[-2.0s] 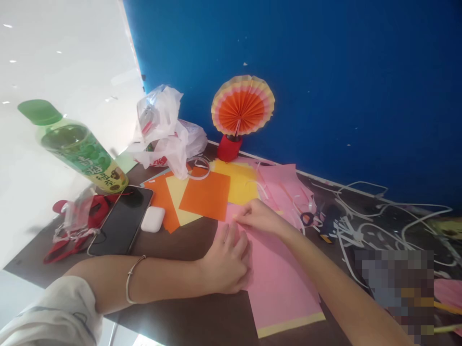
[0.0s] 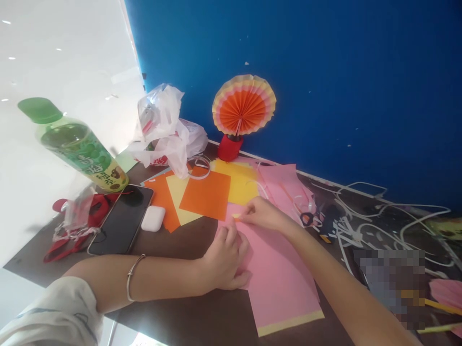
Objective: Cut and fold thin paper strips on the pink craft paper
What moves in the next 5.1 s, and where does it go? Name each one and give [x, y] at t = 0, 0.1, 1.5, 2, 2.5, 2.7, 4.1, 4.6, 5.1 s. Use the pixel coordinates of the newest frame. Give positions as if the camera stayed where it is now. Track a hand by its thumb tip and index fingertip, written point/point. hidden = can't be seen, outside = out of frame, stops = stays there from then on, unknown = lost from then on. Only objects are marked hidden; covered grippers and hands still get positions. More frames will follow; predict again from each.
pink paper sheet with yellow edge: [274, 274] [274, 274] [276, 273] [274, 264] [272, 261] stops
yellow-orange paper strip: [237, 216] [237, 216] [243, 216] [246, 214] [244, 216] [244, 218] [247, 226] stops
left hand: [249, 269]/[240, 237] [250, 269]/[240, 236] [255, 264]/[240, 229] [252, 263]/[240, 226] [251, 268]/[236, 231] [251, 273]/[237, 236] [257, 291]/[243, 250] [256, 289]/[242, 250] [257, 292]/[246, 249]
right hand: [241, 217]/[252, 223] [241, 217]/[253, 223] [248, 219]/[265, 220] [267, 221]/[264, 217] [260, 208]/[262, 203] [257, 210]/[262, 203] [257, 218]/[258, 218] stops

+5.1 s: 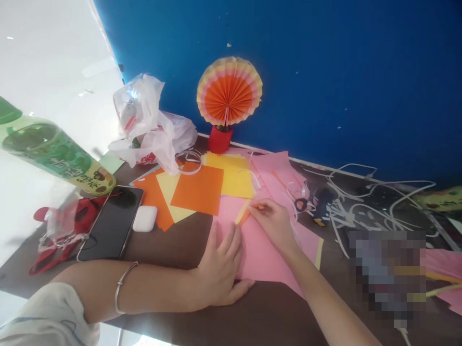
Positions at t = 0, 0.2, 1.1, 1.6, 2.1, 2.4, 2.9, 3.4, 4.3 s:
right hand: [249, 207]/[252, 207] [249, 206]/[252, 207] [249, 207]/[251, 208] [245, 211]/[247, 211] [247, 207]/[249, 201] [249, 201]/[252, 201] [248, 201]/[251, 203] [251, 199]/[253, 197] [263, 196]/[257, 193]

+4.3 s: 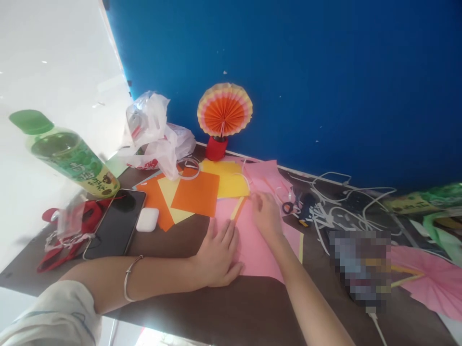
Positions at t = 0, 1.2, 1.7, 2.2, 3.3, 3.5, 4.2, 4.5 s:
thin pink paper strip: hidden hidden hidden [327, 165] [269, 217] stops
left hand: [243, 263]/[239, 230] [234, 241]/[227, 218] [233, 239]/[228, 217] [235, 237]/[233, 220] [255, 223]/[249, 224] stops
right hand: [254, 199]/[249, 196] [312, 180]/[308, 170] [269, 177]/[268, 178] [352, 156]/[344, 162] [293, 214]/[291, 215] [294, 215]/[292, 215] [297, 216]/[295, 217] [295, 216]/[295, 212]

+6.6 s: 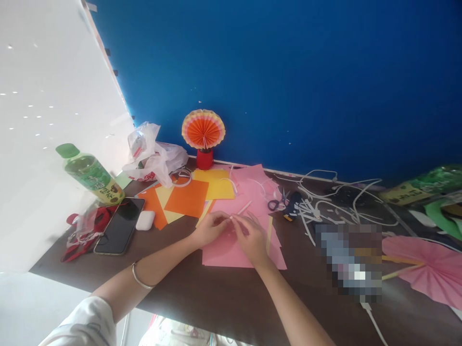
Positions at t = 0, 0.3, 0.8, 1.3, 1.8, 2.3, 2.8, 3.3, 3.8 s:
thin pink paper strip: [240, 211] [240, 211] [233, 208] [233, 207] [233, 207] [236, 212] [240, 211] [230, 214] [237, 218]
left hand: [231, 220]/[233, 222] [231, 220]/[233, 223] [228, 223]/[233, 225] [227, 224]/[233, 225] [226, 224]/[231, 226] [226, 220]/[226, 223] [222, 214]/[230, 215] [227, 217]/[233, 220] [229, 227]/[234, 228]
right hand: [235, 221]/[230, 218] [235, 222]/[230, 219] [237, 225]/[229, 221] [237, 225]/[228, 221] [235, 224]/[229, 222] [247, 217]/[244, 216] [249, 215]/[247, 215] [242, 220]/[238, 221] [254, 216]/[250, 216]

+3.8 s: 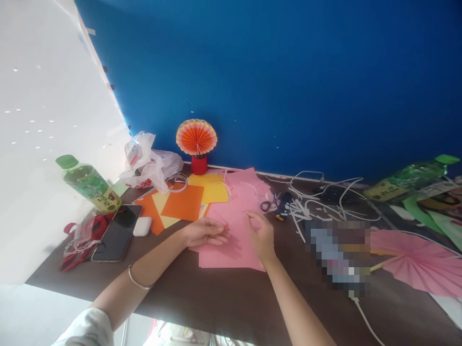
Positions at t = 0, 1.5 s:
thin pink paper strip: [231, 219] [227, 237]
left hand: [223, 228]/[228, 229] [220, 250]/[228, 248]
right hand: [246, 217]/[242, 217] [231, 222]/[229, 228]

